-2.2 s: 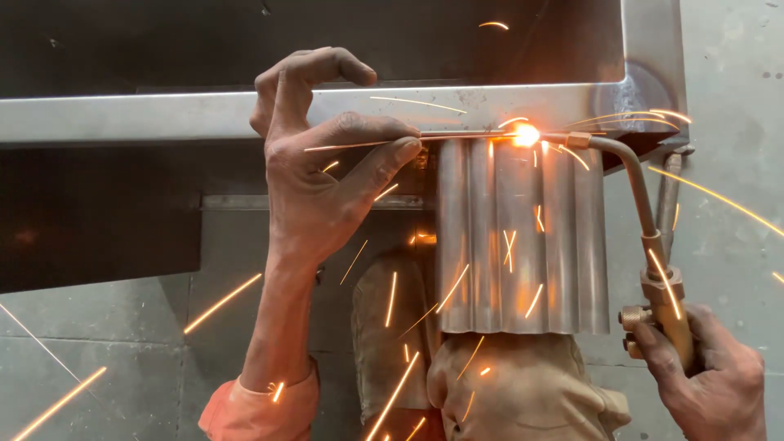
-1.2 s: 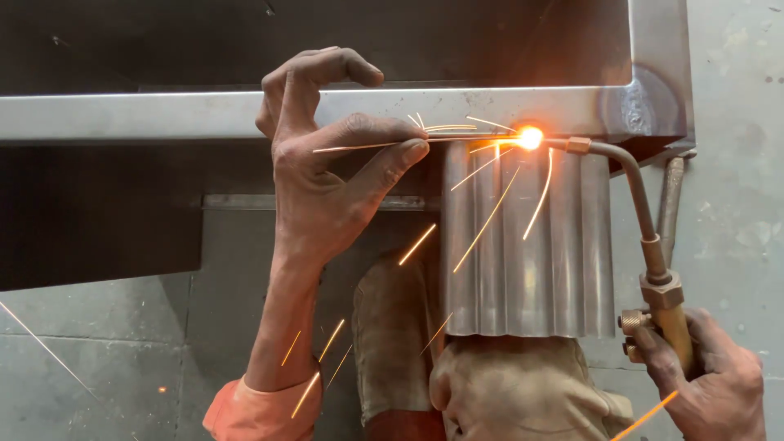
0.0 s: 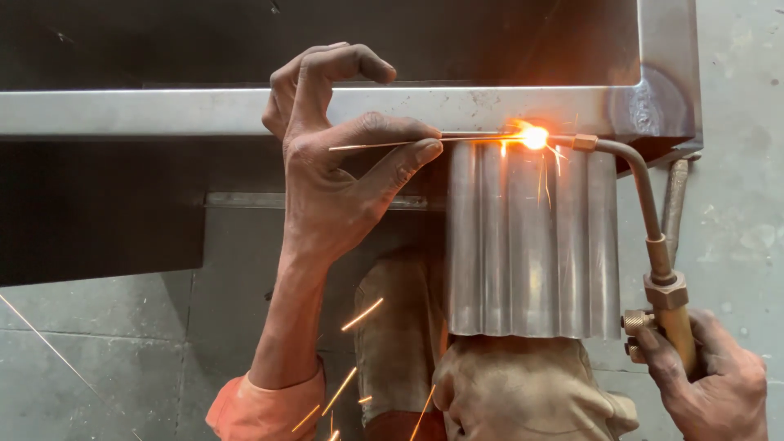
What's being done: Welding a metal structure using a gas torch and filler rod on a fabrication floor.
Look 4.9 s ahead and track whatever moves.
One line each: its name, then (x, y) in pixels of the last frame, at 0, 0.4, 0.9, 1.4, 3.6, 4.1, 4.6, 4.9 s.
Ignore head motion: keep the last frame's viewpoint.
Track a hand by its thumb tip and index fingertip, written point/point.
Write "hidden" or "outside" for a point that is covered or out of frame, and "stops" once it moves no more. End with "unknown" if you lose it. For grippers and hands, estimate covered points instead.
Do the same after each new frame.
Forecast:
brass gas welding torch: (666, 289) (659, 289) (655, 289) (648, 290) hidden hidden (273, 338) (171, 354)
long copper-coloured filler rod: (44, 341) (44, 341) (44, 341) (44, 341) (69, 381) outside outside outside
left hand: (442, 156)/(428, 140) (445, 158)/(434, 141) (448, 161)/(438, 144) (449, 162)/(440, 145) outside outside outside outside

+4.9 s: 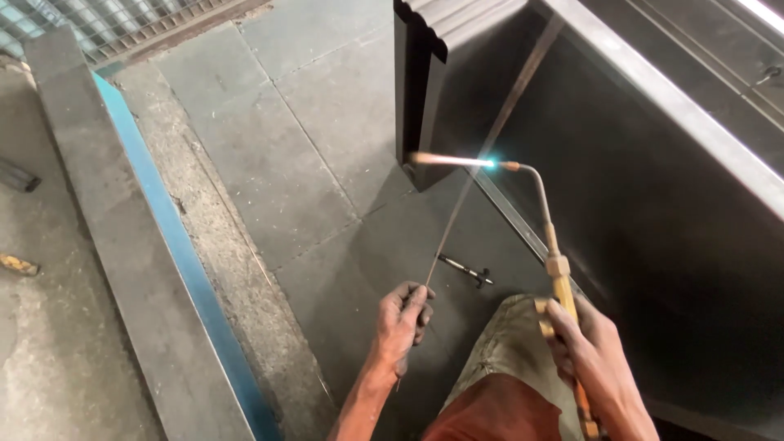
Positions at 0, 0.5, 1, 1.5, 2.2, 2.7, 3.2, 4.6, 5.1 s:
brass gas welding torch: (557, 266) (529, 253) (533, 238) (533, 234) (532, 234) (531, 233) (528, 232) (622, 353) outside
long copper-coloured filler rod: (472, 181) (446, 184) (452, 175) (457, 173) (456, 176) (454, 177) (452, 177) (312, 285) (336, 299)
left hand: (423, 289)/(430, 300) (415, 291)/(421, 301) (414, 298)/(420, 310) (415, 299)/(422, 311) (415, 300)/(422, 312) (415, 300)/(422, 313) (416, 303)/(424, 315) (305, 327)/(315, 316) (325, 284)/(330, 271)
right hand: (552, 303)/(545, 317) (525, 288)/(523, 305) (529, 271)/(524, 284) (528, 267)/(522, 279) (527, 267)/(521, 276) (525, 266)/(518, 275) (523, 267)/(518, 274) (607, 395)/(596, 402) unknown

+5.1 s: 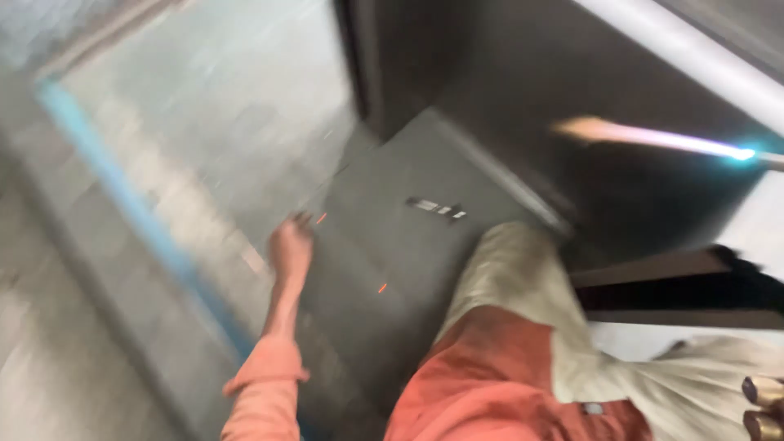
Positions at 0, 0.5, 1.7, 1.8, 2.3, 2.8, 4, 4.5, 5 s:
brass gas welding torch: (756, 333) outside outside outside outside outside outside outside outside
long copper-coloured filler rod: (312, 225) (552, 76) outside outside outside outside outside outside outside
left hand: (303, 225)/(306, 213) (522, 53)/(504, 36) outside outside outside outside outside outside outside

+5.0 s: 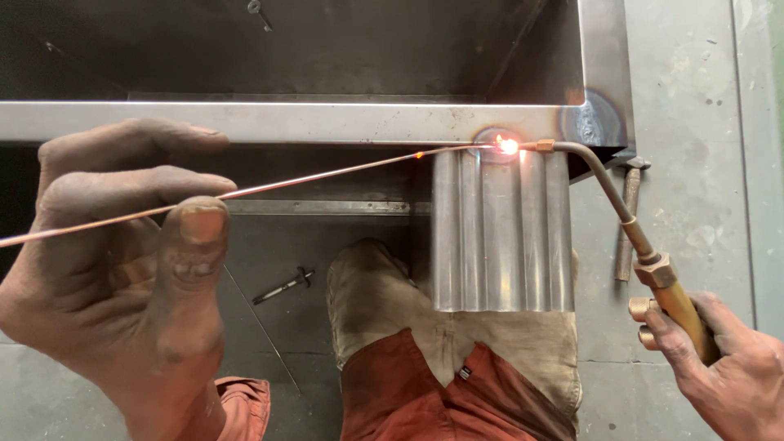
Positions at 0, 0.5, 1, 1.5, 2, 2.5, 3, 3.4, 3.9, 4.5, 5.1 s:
long copper-coloured filler rod: (239, 194) (237, 193) (238, 190) (239, 190) (237, 191) (240, 189) (243, 187) (243, 186) (239, 181) (242, 183) (220, 173)
left hand: (217, 218)/(208, 207) (215, 224)/(210, 209) (220, 219)/(209, 202) (225, 212)/(213, 204) (230, 209)/(217, 207) (235, 211)/(226, 200) (243, 197)/(234, 197) (243, 192)/(240, 185) (245, 193)/(234, 185) (246, 192)/(235, 187) (197, 218)/(188, 213)
right hand: (657, 318)/(662, 299) (656, 317)/(663, 298) (654, 315)/(660, 300) (654, 317)/(661, 303) (655, 317)/(659, 299) (652, 318)/(659, 306) (653, 318)/(658, 301) (652, 316)/(657, 301) (653, 316)/(656, 298) (647, 319)/(654, 305) (639, 315)/(652, 304)

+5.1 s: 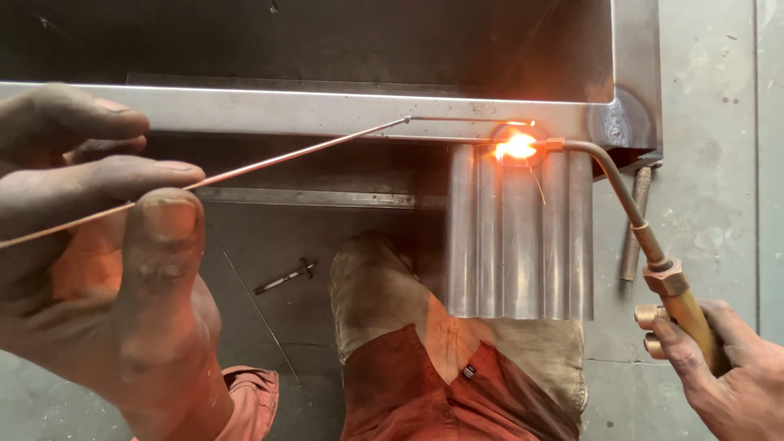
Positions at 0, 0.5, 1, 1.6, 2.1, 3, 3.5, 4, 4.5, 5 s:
brass gas welding torch: (665, 278) (683, 308) (669, 295) (659, 290) (656, 291) (653, 290) (658, 291) stops
long copper-coloured filler rod: (233, 174) (501, 307) (451, 280) (453, 272) (449, 269) (457, 270) (464, 278) (459, 273) stops
left hand: (208, 225)/(197, 216) (474, 352)/(450, 323) (426, 312)/(411, 308) (427, 297)/(411, 294) (426, 290)/(416, 288) (443, 291)/(425, 292) (455, 295)/(435, 299) (450, 292)/(429, 291) (449, 288)/(428, 285) (452, 278)/(431, 276)
right hand: (656, 322)/(668, 311) (671, 340)/(672, 328) (655, 333)/(656, 314) (647, 332)/(652, 314) (645, 330)/(649, 314) (644, 332)/(646, 313) (646, 329)/(647, 313) stops

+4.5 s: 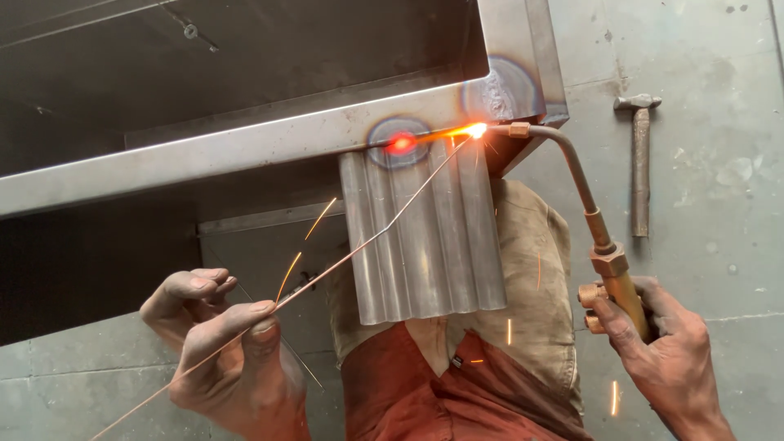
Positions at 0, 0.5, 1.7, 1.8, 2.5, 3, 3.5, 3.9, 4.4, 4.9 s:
left hand: (274, 317)/(264, 316) (280, 307)/(270, 306) (288, 296)/(276, 299) (285, 298)/(273, 300) (281, 297)/(270, 299) (279, 290)/(275, 300) (280, 290)/(278, 299) (287, 291)/(283, 296) (293, 289)/(285, 295) (295, 287)/(287, 294)

